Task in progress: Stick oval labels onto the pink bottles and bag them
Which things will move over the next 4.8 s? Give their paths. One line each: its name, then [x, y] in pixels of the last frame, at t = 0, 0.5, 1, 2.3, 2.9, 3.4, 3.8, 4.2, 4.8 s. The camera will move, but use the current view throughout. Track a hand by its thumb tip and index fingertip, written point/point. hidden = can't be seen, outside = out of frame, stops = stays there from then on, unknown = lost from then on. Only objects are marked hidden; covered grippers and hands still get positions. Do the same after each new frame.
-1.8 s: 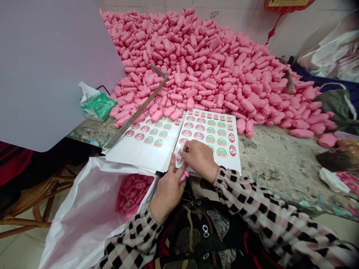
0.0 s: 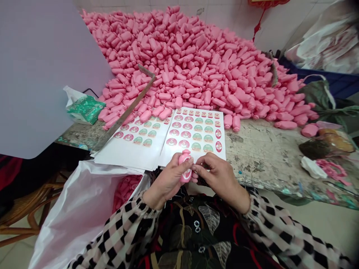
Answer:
pink plastic bottle: [236, 123] [236, 123] [236, 122] [218, 161] [218, 160] [219, 160] [219, 160] [208, 149] [204, 154]
pink oval label: [219, 146] [219, 146] [219, 146] [219, 146] [219, 146] [218, 146] [219, 145] [235, 131] [206, 154]
small metal blade tool: hidden [239, 133] hidden [224, 143] [224, 144] [229, 140] [234, 136] [239, 132] hidden
right hand: [195, 166]/[197, 168] [239, 135]/[241, 138] [236, 128]/[240, 124] [227, 143]/[225, 145] [228, 145]/[225, 146] [223, 143]/[225, 147] [222, 142]/[226, 145] [237, 133]/[238, 136] [212, 153]/[214, 155]

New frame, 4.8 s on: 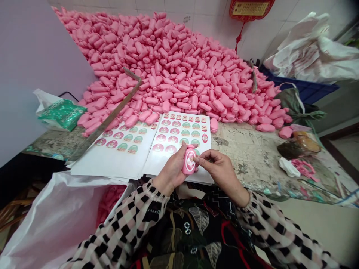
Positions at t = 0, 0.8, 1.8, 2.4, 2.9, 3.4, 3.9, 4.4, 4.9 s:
pink plastic bottle: [214, 125] [214, 125] [214, 125] [214, 124] [209, 133] [202, 166] [204, 147] [205, 150] [206, 150]
pink oval label: [190, 161] [191, 161] [187, 167] hidden hidden hidden hidden hidden hidden
left hand: [185, 141]/[197, 147] [182, 143]/[197, 145] [186, 148]/[192, 157] unknown
right hand: [196, 159]/[199, 161] [196, 160]/[199, 163] [188, 155]/[190, 153] [213, 127]/[218, 125] [218, 136]/[218, 134] [213, 152]/[210, 157] [212, 135]/[212, 136] [212, 137]/[211, 137] [208, 137]/[211, 138]

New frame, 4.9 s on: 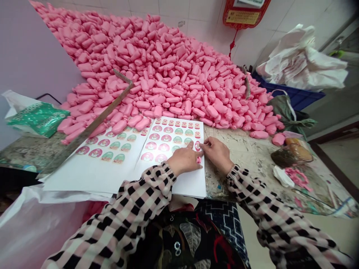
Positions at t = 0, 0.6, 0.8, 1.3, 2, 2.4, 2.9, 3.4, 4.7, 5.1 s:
pink plastic bottle: [199, 159] [198, 160] [198, 160] [192, 157] [175, 169] [176, 169] [176, 170] [180, 175] [178, 178] [178, 178]
pink oval label: [197, 146] [197, 146] [198, 146] [204, 142] [191, 159] [191, 161] [190, 162] [199, 157] [182, 174] [182, 175]
small metal blade tool: hidden hidden hidden hidden [201, 152] [201, 153] [200, 161] [204, 158] [190, 168] [190, 168]
left hand: [202, 168]/[203, 154] [203, 168]/[201, 157] [203, 168]/[204, 157] [201, 160]/[200, 150] [191, 165]/[184, 153] [191, 167]/[185, 155] [192, 167]/[185, 156] [195, 170]/[188, 158] [173, 151]/[190, 156] [173, 151]/[190, 156]
right hand: [202, 145]/[205, 146] [201, 143]/[204, 146] [201, 142]/[204, 145] [208, 140]/[211, 143] [200, 154]/[202, 155] [198, 155]/[201, 157] [195, 163]/[196, 164] [203, 157]/[204, 159] [185, 172]/[189, 175] [185, 174]/[189, 177]

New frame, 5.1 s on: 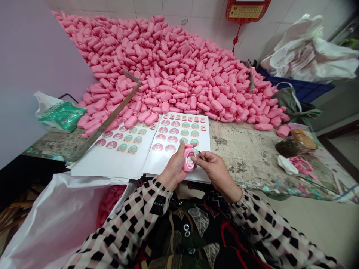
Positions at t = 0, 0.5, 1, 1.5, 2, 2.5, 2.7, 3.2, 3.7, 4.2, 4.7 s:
pink plastic bottle: [188, 158] [189, 159] [189, 159] [190, 159] [191, 163] [190, 163] [188, 163] [186, 162] [186, 162] [185, 161] [184, 166]
pink oval label: [191, 159] [191, 160] [191, 160] [191, 162] [191, 164] [190, 164] [188, 163] [188, 162] [188, 163] [185, 161] [181, 166]
left hand: [182, 139]/[197, 144] [182, 139]/[197, 145] [182, 140]/[197, 145] [184, 142]/[198, 146] [185, 142]/[196, 152] [196, 157]/[198, 152] [185, 152]/[194, 148] [174, 148]/[192, 146] [175, 149]/[193, 147] [174, 149]/[193, 152] [178, 155]/[190, 167]
right hand: [193, 158]/[197, 162] [193, 159]/[197, 162] [194, 159]/[197, 162] [192, 163]/[198, 159] [195, 154]/[194, 159] [196, 154]/[196, 162] [194, 154]/[193, 161] [194, 154]/[190, 159] [194, 154]/[190, 160] [201, 151]/[199, 154] [195, 157]/[194, 155]

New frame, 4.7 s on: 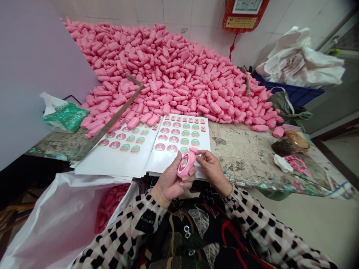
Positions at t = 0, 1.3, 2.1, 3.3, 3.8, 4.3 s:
small metal blade tool: [199, 155] [193, 159] [192, 160] [191, 161] [191, 162] [201, 162]
left hand: [180, 153]/[192, 163] [181, 152]/[188, 153] [179, 153]/[186, 152] [180, 155]/[185, 152] [179, 155]/[186, 152] [182, 155]/[190, 156]
right hand: [196, 155]/[196, 154] [197, 161]/[196, 161] [194, 161]/[194, 163] [195, 163]/[194, 166] [195, 163]/[193, 165] [191, 166]/[197, 150]

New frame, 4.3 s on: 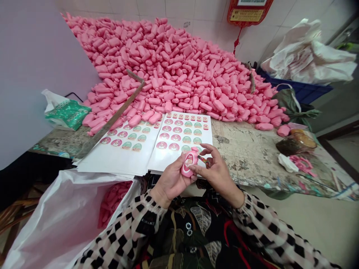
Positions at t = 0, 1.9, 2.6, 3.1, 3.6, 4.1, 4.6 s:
pink plastic bottle: hidden [208, 103] [188, 155] [173, 154] [181, 181] [153, 189] [153, 180]
white sticker sheet: [183, 143] [183, 143] [183, 143] [183, 143] [183, 143] [182, 143] [173, 147]
small metal blade tool: [204, 161] hidden hidden [205, 146] [189, 143] [191, 179] [185, 190]
left hand: [184, 153]/[192, 154] [138, 183]/[145, 171] [190, 144]/[195, 142] [185, 151]/[183, 148] [187, 191]/[187, 187] [164, 197]/[166, 188] [167, 175]/[164, 167]
right hand: [194, 165]/[199, 148] [205, 110]/[205, 106] [193, 154]/[193, 150] [206, 148]/[203, 148] [190, 143]/[189, 144] [190, 178]/[183, 167] [182, 187]/[175, 183]

